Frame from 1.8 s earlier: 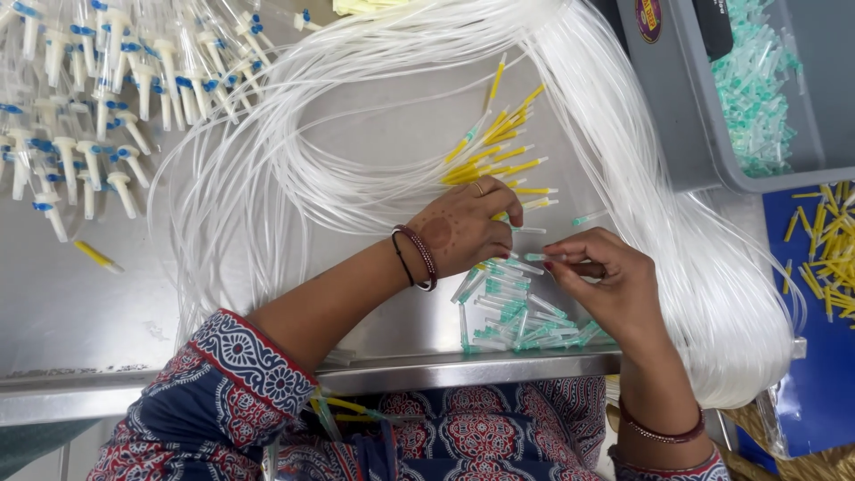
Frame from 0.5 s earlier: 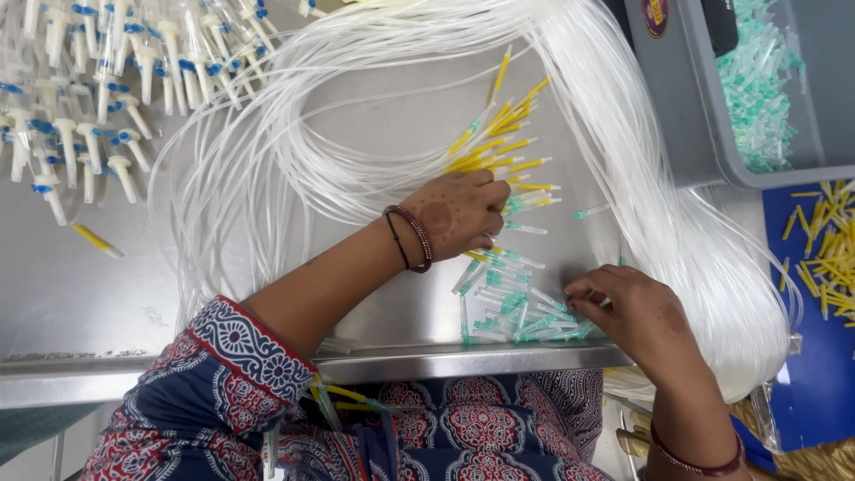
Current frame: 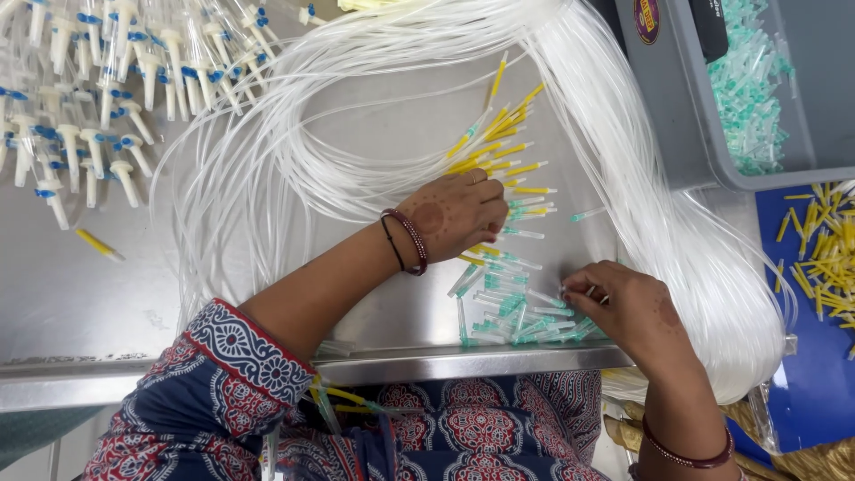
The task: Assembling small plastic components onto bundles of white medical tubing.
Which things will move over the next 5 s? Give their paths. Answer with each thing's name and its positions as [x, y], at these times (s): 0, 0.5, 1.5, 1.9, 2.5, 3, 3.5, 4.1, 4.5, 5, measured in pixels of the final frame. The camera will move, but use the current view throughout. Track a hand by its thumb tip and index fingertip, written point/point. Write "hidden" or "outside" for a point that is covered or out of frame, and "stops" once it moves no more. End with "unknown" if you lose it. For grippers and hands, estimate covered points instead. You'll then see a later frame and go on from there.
bunch of clear tubes with yellow ends: [481, 250] [481, 250] [481, 250] [481, 250] [481, 250] [481, 250] [487, 225] [483, 238] [493, 208] [497, 233]
capped needle with green hub: [566, 291] [522, 233] [514, 233] [514, 233] hidden hidden hidden hidden hidden hidden
capped needle with green hub: hidden hidden hidden [534, 275] [501, 239] [504, 240] [515, 240] hidden hidden hidden
left hand: [494, 244]/[488, 231] [497, 232]/[489, 223] [478, 241]/[472, 230] [452, 234]/[461, 225] [470, 233]/[466, 229] [473, 241]/[473, 232] [471, 252]/[461, 213] [432, 252]/[438, 225] [448, 225]/[448, 195] [484, 248]/[490, 213]
right hand: [570, 300]/[570, 282] [547, 247]/[546, 230] [561, 273]/[558, 261] [545, 291]/[538, 270] [520, 245]/[517, 234] [529, 236]/[524, 235] [588, 254]/[590, 244] [582, 254]/[583, 245] [578, 253]/[580, 244] [572, 254]/[574, 240]

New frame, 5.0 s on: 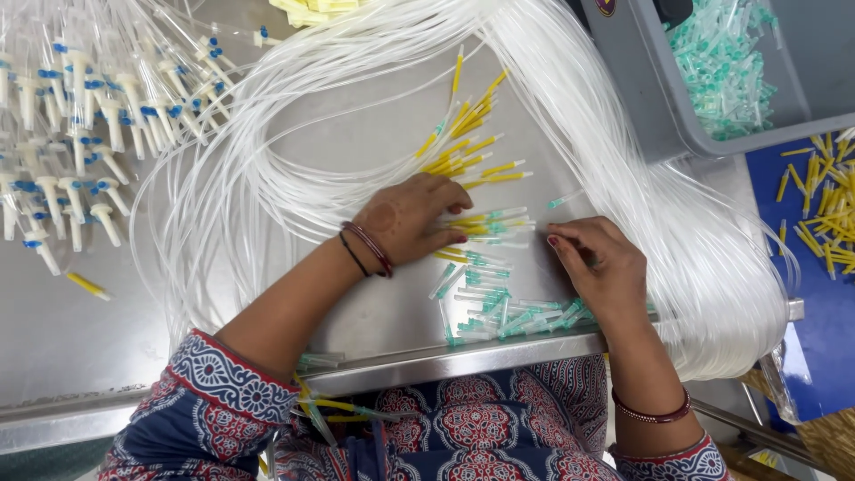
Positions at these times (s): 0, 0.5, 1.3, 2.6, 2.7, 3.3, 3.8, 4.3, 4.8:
bunch of clear tubes with yellow ends: [465, 227] [494, 238] hidden hidden hidden hidden [443, 245] [446, 245] [451, 248]
capped needle with green hub: hidden hidden [527, 308] [551, 247] [549, 240] [546, 241] [532, 241] [533, 234] [535, 246]
left hand: [463, 242]/[465, 207] [487, 253]/[478, 247] [528, 242]/[524, 232] [522, 250]/[524, 242] [521, 246]/[523, 235] [528, 245]/[525, 229] [396, 245]/[399, 207] [402, 252]/[398, 238] [405, 256]/[408, 237]
right hand: [554, 239]/[553, 225] [571, 242]/[560, 229] [532, 314]/[538, 302] [568, 249]/[580, 242] [561, 249]/[572, 241] [567, 238]/[562, 240] [562, 226]/[561, 219] [556, 232]/[556, 223] [555, 240]/[552, 228]

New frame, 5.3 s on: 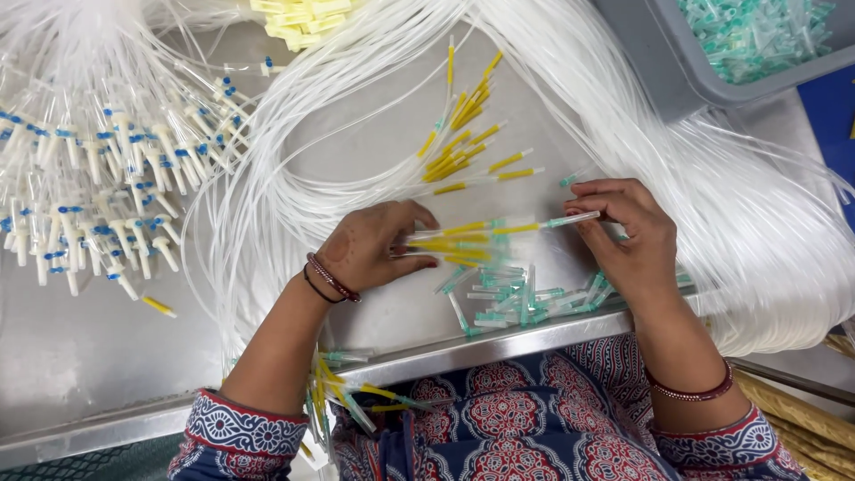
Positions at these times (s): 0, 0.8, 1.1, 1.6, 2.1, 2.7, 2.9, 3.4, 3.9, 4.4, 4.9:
bunch of clear tubes with yellow ends: [461, 242] [433, 242] [299, 361] [264, 411] [257, 391] [190, 376] stops
capped needle with green hub: hidden hidden hidden hidden hidden hidden hidden [451, 273] [456, 243] [453, 244] [468, 241]
left hand: [427, 257]/[425, 224] [404, 259]/[402, 239] [280, 326]/[299, 321] [290, 349]/[303, 324] [272, 363]/[259, 357] [274, 376]/[289, 328] [369, 295]/[372, 280] [432, 255]/[434, 241] [421, 243]/[415, 234] [424, 246]/[419, 240] [436, 244]/[434, 232]
right hand: [578, 216]/[573, 202] [569, 217]/[565, 205] [547, 213]/[545, 207] [530, 206]/[533, 206] [522, 193]/[522, 190] [506, 213]/[504, 209] [507, 231]/[503, 221] [458, 281]/[455, 269] [463, 253]/[453, 233] [467, 250]/[454, 234] [483, 242]/[471, 232]

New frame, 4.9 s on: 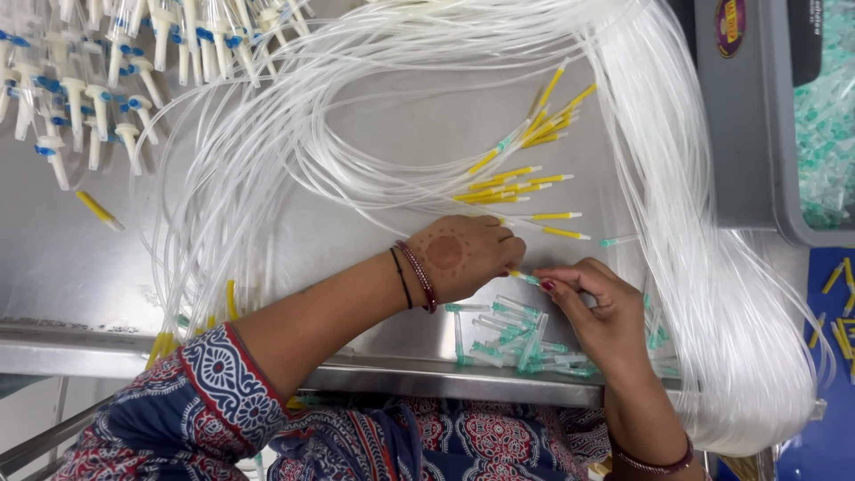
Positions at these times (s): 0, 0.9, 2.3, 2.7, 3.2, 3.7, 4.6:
capped needle with green hub: hidden [631, 258] [627, 250] [614, 253] [604, 230] [604, 225] hidden
capped needle with green hub: [617, 240] [617, 240] [617, 240] [617, 240] [617, 240] [640, 227] [603, 233]
left hand: [507, 275]/[507, 262] [565, 237]/[563, 219] [578, 239]/[573, 224] [587, 247]/[578, 230] [580, 234]/[578, 220] [574, 219]/[572, 216] [580, 224]/[578, 221]
right hand: [551, 287]/[542, 273] [635, 286]/[637, 262] [635, 262]/[638, 243] [630, 262]/[630, 246] [676, 238]/[684, 217] [638, 240]/[646, 232] [609, 231]/[614, 219]

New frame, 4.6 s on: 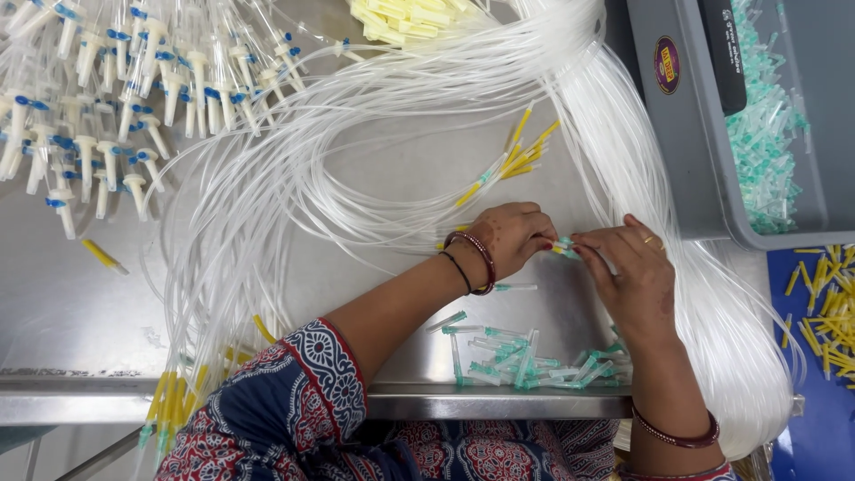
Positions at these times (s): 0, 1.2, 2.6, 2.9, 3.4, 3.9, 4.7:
capped needle with green hub: hidden hidden [518, 265] [521, 261] [512, 284] stops
capped needle with green hub: hidden hidden hidden hidden hidden [501, 316] [519, 267]
left hand: [550, 243]/[548, 241] [531, 217]/[547, 195] [477, 255]/[478, 255] [484, 258]/[483, 256] [499, 257]/[486, 253] [494, 248]/[494, 242] [498, 259]/[498, 253]
right hand: [576, 246]/[579, 236] [585, 250]/[597, 226] [540, 274]/[536, 257] [542, 268]/[541, 253] [536, 284]/[542, 259] [508, 322]/[509, 308] [527, 273]/[526, 259]

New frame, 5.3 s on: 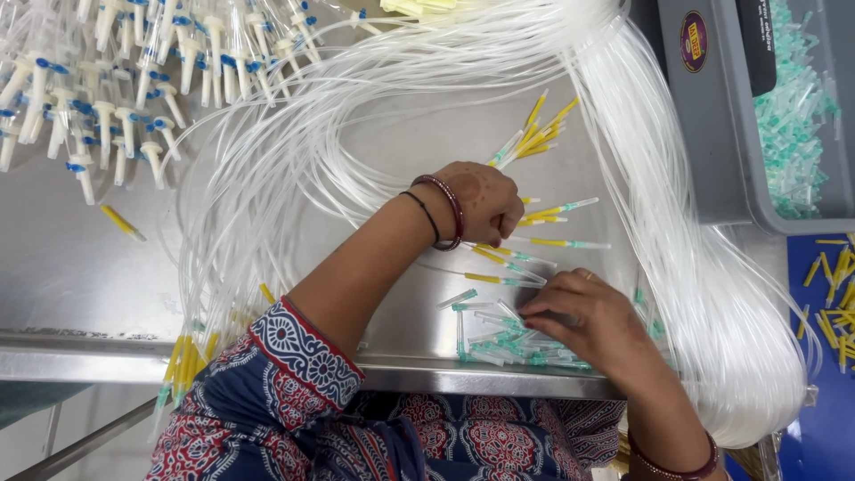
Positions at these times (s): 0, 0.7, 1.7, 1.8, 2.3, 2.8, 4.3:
capped needle with green hub: [516, 314] [537, 281] [533, 236] [533, 235] [534, 248] stops
capped needle with green hub: hidden hidden hidden hidden hidden [530, 322] [572, 232]
left hand: [496, 236]/[497, 232] [490, 221]/[488, 222] [504, 236]/[498, 226] [506, 236]/[501, 225] [516, 225]/[509, 225] [536, 228]/[535, 221] [544, 221]/[549, 216]
right hand: [534, 324]/[529, 308] [536, 305]/[533, 279] [549, 243]/[544, 229] [549, 242]/[543, 229] [566, 282]/[567, 256] [544, 336]/[544, 323] [577, 241]/[577, 225]

